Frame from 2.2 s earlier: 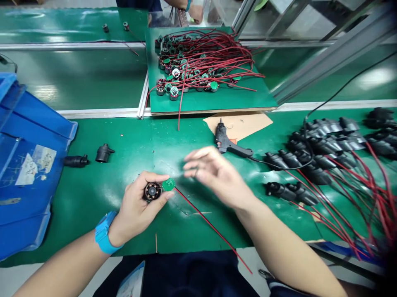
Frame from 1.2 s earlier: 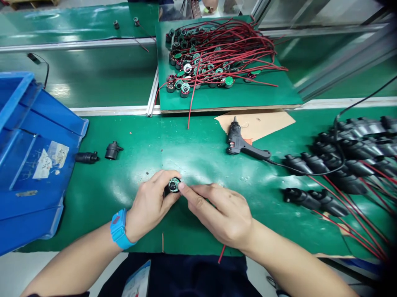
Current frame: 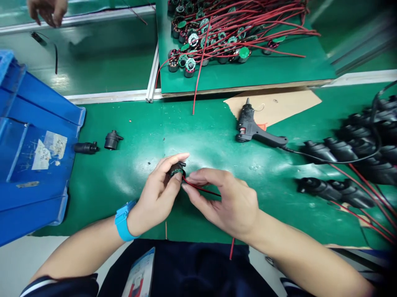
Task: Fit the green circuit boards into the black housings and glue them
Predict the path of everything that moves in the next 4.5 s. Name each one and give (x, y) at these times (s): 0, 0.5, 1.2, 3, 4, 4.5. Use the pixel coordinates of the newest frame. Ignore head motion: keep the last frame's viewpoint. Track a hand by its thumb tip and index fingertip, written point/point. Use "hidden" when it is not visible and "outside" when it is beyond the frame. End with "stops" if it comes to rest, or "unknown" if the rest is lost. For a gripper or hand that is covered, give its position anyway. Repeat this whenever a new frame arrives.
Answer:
black cylindrical housing: (176, 172) (173, 168) (338, 170) (349, 168) stops
black cylindrical housing: (112, 140) (112, 140) (110, 140) (164, 179) (180, 191) (180, 181)
green circuit board with coil and red wires: hidden hidden hidden (235, 198) (211, 189) (208, 175)
left hand: (178, 172)/(187, 155) (180, 173)/(173, 142) (127, 139)/(111, 126) (178, 182)/(162, 172) (190, 201)/(205, 187) (189, 194)/(195, 176)
right hand: (189, 182)/(189, 178) (186, 193)/(185, 170) (374, 193)/outside (226, 220)/(244, 196) (188, 211)/(208, 183) (214, 179)/(208, 180)

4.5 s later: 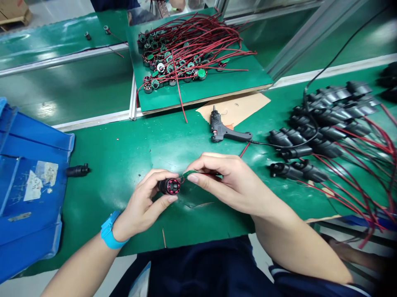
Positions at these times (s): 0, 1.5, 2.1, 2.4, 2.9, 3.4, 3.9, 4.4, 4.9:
black cylindrical housing: (167, 186) (173, 188) (177, 192) (171, 189) (148, 192) (126, 180) (127, 183) (127, 183) (131, 192)
green circuit board with coil and red wires: (185, 176) (182, 183) (186, 188) (181, 181) (164, 191) (144, 167) (146, 168) (146, 169) (150, 178)
black hot glue gun: (221, 130) (221, 130) (221, 130) (221, 130) (221, 129) (229, 145) (199, 179) (188, 179) (219, 126)
left hand: (175, 196)/(178, 179) (177, 194)/(182, 181) (178, 201)/(184, 184) (175, 197)/(180, 180) (165, 196)/(161, 184) (144, 172)/(142, 176) (145, 175)/(142, 178) (144, 175)/(141, 179) (148, 181)/(145, 186)
right hand: (188, 178)/(186, 180) (180, 189)/(171, 174) (177, 195)/(170, 177) (186, 184)/(182, 159) (234, 139)/(230, 118) (218, 157)/(217, 146) (185, 189)/(195, 181) (190, 178)/(197, 176) (217, 135)/(221, 118)

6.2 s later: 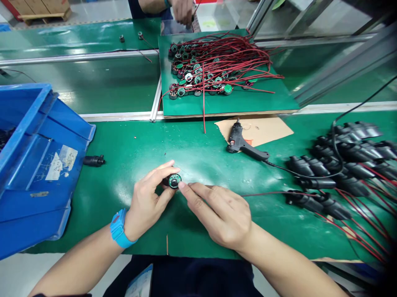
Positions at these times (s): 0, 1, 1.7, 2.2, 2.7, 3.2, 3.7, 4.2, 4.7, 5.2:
black cylindrical housing: (171, 181) (168, 177) (182, 188) outside hidden hidden hidden hidden hidden hidden
black cylindrical housing: (94, 160) (94, 160) (94, 160) (115, 161) (130, 162) (145, 162) (142, 158) (162, 180) (173, 197) (178, 202)
green circuit board with coil and red wires: hidden hidden hidden hidden hidden hidden (174, 92) (166, 172) (186, 192) (189, 195)
left hand: (172, 184)/(179, 172) (173, 178)/(166, 166) (185, 204)/(181, 172) unknown
right hand: (192, 197)/(183, 185) (181, 198)/(177, 192) (192, 212)/(183, 194) outside (359, 133)/(348, 133) (205, 88)/(203, 85) (171, 100)/(170, 99) (169, 187)/(166, 187) (191, 189)/(182, 176) (200, 198)/(199, 200)

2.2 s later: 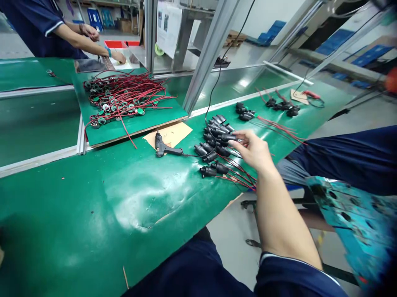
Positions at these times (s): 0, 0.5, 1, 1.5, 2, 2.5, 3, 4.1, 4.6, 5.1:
black cylindrical housing: (33, 218) (62, 207) (85, 199) (73, 198) (98, 213) (118, 222) (128, 223) (130, 217) (129, 222) (104, 221)
green circuit board with coil and red wires: hidden hidden hidden (96, 123) (86, 202) (116, 210) (121, 211) (128, 206) (131, 213) (118, 216)
right hand: (228, 141)/(231, 135) (206, 125)/(206, 126) (121, 116)/(120, 113) (95, 130)/(95, 130) (91, 215)/(89, 216) (122, 204)/(109, 198) (129, 209)/(131, 211) (128, 217)/(116, 205) (127, 223)/(117, 209) (119, 216)/(118, 200)

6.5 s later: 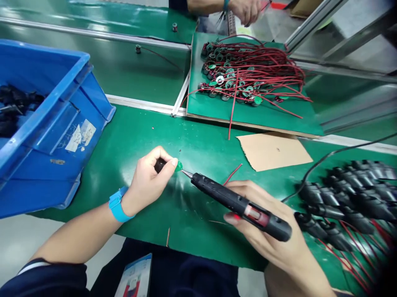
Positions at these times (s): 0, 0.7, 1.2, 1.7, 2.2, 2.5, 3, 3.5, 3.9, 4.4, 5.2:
black cylindrical housing: (161, 166) (163, 166) (161, 165) (171, 173) (189, 180) (182, 180) (183, 179) (184, 183) (189, 181) (184, 179) (187, 184)
green circuit board with coil and red wires: (178, 166) (180, 166) (178, 167) (189, 176) (201, 175) (193, 175) (190, 178) (189, 181) (192, 179) (187, 178) (191, 183)
black hot glue gun: (236, 203) (216, 201) (255, 164) (260, 152) stops
left hand: (176, 161)/(170, 168) (176, 162)/(171, 171) (175, 162)/(169, 170) (184, 173)/(182, 171) (192, 188)/(200, 155) (194, 185)/(196, 160) (192, 180)/(193, 170) (189, 182)/(189, 180) (191, 182)/(198, 182) (185, 179)/(191, 179) (191, 184)/(194, 188)
right hand: (222, 211)/(226, 202) (218, 201)/(222, 204) (253, 175)/(260, 168) (210, 184)/(206, 170) (211, 183)/(206, 182) (211, 187)/(202, 181) (206, 194)/(200, 183) (207, 198)/(198, 186) (211, 195)/(202, 183) (205, 190)/(209, 188) (212, 191)/(220, 193)

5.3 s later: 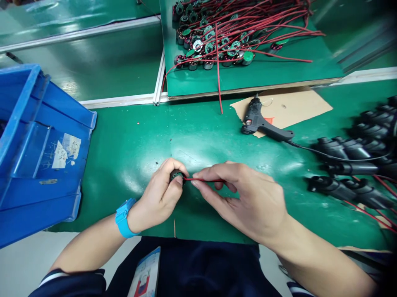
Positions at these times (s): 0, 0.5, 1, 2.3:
black cylindrical housing: (176, 177) (210, 196) outside hidden
black hot glue gun: (258, 120) (258, 120) (258, 120) (246, 108)
pile of black housings with red wires: (366, 148) (366, 148) (366, 148) outside
left hand: (179, 175)/(184, 179) (159, 196)/(203, 180) (187, 171)/(191, 169) (289, 130)/(293, 128)
right hand: (200, 178)/(204, 180) (214, 209)/(199, 190) outside (355, 125)/outside

